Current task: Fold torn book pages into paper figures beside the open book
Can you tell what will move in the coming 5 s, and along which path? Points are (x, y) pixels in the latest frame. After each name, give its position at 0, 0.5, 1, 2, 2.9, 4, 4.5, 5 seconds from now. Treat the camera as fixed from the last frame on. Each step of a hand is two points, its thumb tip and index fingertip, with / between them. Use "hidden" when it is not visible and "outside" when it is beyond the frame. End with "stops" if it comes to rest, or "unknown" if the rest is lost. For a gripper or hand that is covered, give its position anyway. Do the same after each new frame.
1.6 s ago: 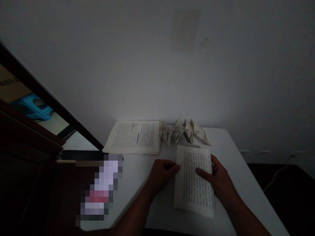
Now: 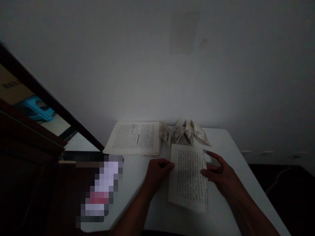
left hand: (173, 165)/(173, 170) (172, 167)/(173, 171) (171, 166)/(171, 170) (171, 166)/(171, 170) (171, 167)/(171, 169) (199, 191)/(199, 186) (198, 193)/(201, 181) (198, 193)/(201, 182)
right hand: (203, 171)/(206, 153) (202, 172)/(205, 156) (201, 173)/(199, 173) (206, 189)/(201, 172) (211, 206)/(202, 174) (211, 209)/(202, 174) (210, 209)/(203, 174) (208, 200)/(203, 165)

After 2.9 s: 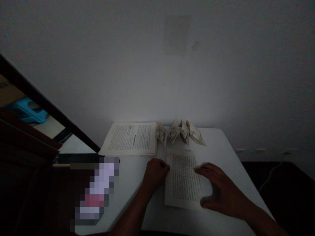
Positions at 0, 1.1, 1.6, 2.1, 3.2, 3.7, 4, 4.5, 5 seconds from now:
torn printed book page: (183, 180) (183, 179) (182, 180) (183, 182) (185, 181) (185, 180) (185, 184) (185, 184) (180, 167)
left hand: (167, 166)/(168, 169) (194, 190)/(194, 185) (194, 192)/(196, 180) (194, 191)/(196, 181) (194, 196)/(186, 164) (188, 185)/(185, 164) (186, 183)/(184, 165) (176, 176)/(178, 161) (165, 170)/(163, 169)
right hand: (206, 204)/(198, 173) (206, 207)/(198, 173) (205, 207)/(199, 172) (204, 198)/(199, 164) (198, 169)/(195, 153) (200, 162)/(196, 154) (199, 164)/(194, 163) (197, 161)/(197, 154) (213, 187)/(216, 178)

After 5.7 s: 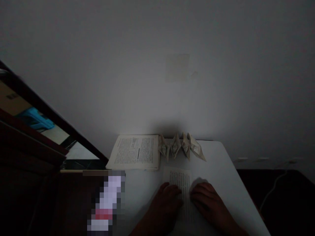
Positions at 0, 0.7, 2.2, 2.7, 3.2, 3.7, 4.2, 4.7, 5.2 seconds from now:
torn printed book page: (179, 197) (180, 194) (179, 196) (179, 194) (179, 187) (182, 197) (180, 210) (180, 206) (178, 204)
left hand: (178, 208)/(183, 205) (183, 207)/(186, 200) outside/(185, 198) outside/(185, 206) (177, 206)/(183, 204) (172, 198)/(172, 186) (182, 195)/(181, 197) (177, 186)/(174, 192) (175, 183)/(172, 192)
right hand: (193, 201)/(191, 200) (191, 174)/(190, 174) (200, 225)/(195, 217) (198, 219)/(194, 221) (198, 196)/(193, 185) (196, 197)/(197, 203) (192, 198)/(195, 205) (190, 185)/(189, 185) (187, 183)/(186, 186)

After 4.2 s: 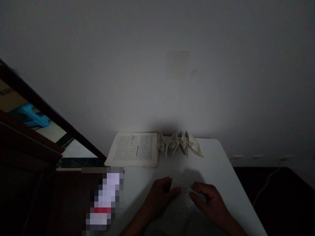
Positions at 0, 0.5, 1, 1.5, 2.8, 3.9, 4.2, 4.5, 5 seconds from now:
torn printed book page: (179, 204) (179, 200) (176, 199) (176, 198) (178, 173) stops
left hand: (180, 189)/(179, 191) (176, 181)/(172, 187) (174, 178)/(171, 187) (172, 178)/(174, 183) (173, 182)/(173, 192) (173, 187)/(175, 192) (175, 191)/(175, 194) stops
right hand: (190, 192)/(193, 199) (189, 180)/(187, 180) (185, 178)/(185, 181) (186, 175)/(181, 177) (184, 185)/(181, 176) stops

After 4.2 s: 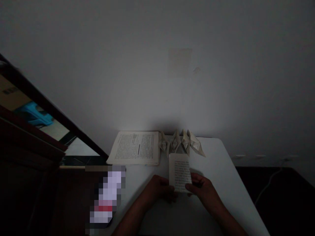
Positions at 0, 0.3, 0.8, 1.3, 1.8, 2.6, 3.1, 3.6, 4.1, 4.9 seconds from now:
torn printed book page: (180, 173) (180, 173) (180, 173) (179, 172) (181, 175) (177, 177) (178, 177) (178, 170) (182, 166) (183, 162)
left hand: (176, 189)/(177, 193) (176, 189)/(177, 192) (175, 189)/(177, 191) (175, 188)/(177, 189) (181, 199)/(181, 199) (177, 200)/(177, 205) (177, 200)/(175, 208) (177, 191)/(177, 197) (180, 189)/(180, 196) (179, 182)/(180, 190)
right hand: (186, 185)/(184, 177) (186, 185)/(184, 176) (186, 185)/(184, 176) (181, 189)/(180, 181) (182, 195)/(182, 188) (185, 198)/(182, 184) (185, 201)/(183, 196) (182, 192)/(184, 195) (183, 188)/(184, 197) (182, 183)/(183, 190)

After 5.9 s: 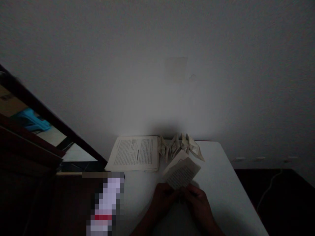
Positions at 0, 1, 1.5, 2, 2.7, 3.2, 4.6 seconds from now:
torn printed book page: (182, 170) (180, 175) (182, 185) (178, 196) (177, 208) (179, 212) (180, 215)
left hand: (181, 191)/(181, 202) (178, 195)/(175, 206) (170, 191)/(168, 173) (171, 186)/(169, 192) (173, 192)/(173, 191) (177, 194)/(177, 194) (178, 197)/(179, 197)
right hand: (182, 190)/(183, 198) (196, 177)/(192, 172) (189, 186)/(185, 181) (191, 186)/(188, 184) (184, 190)/(183, 193) (183, 192)/(180, 194) (183, 194)/(184, 198)

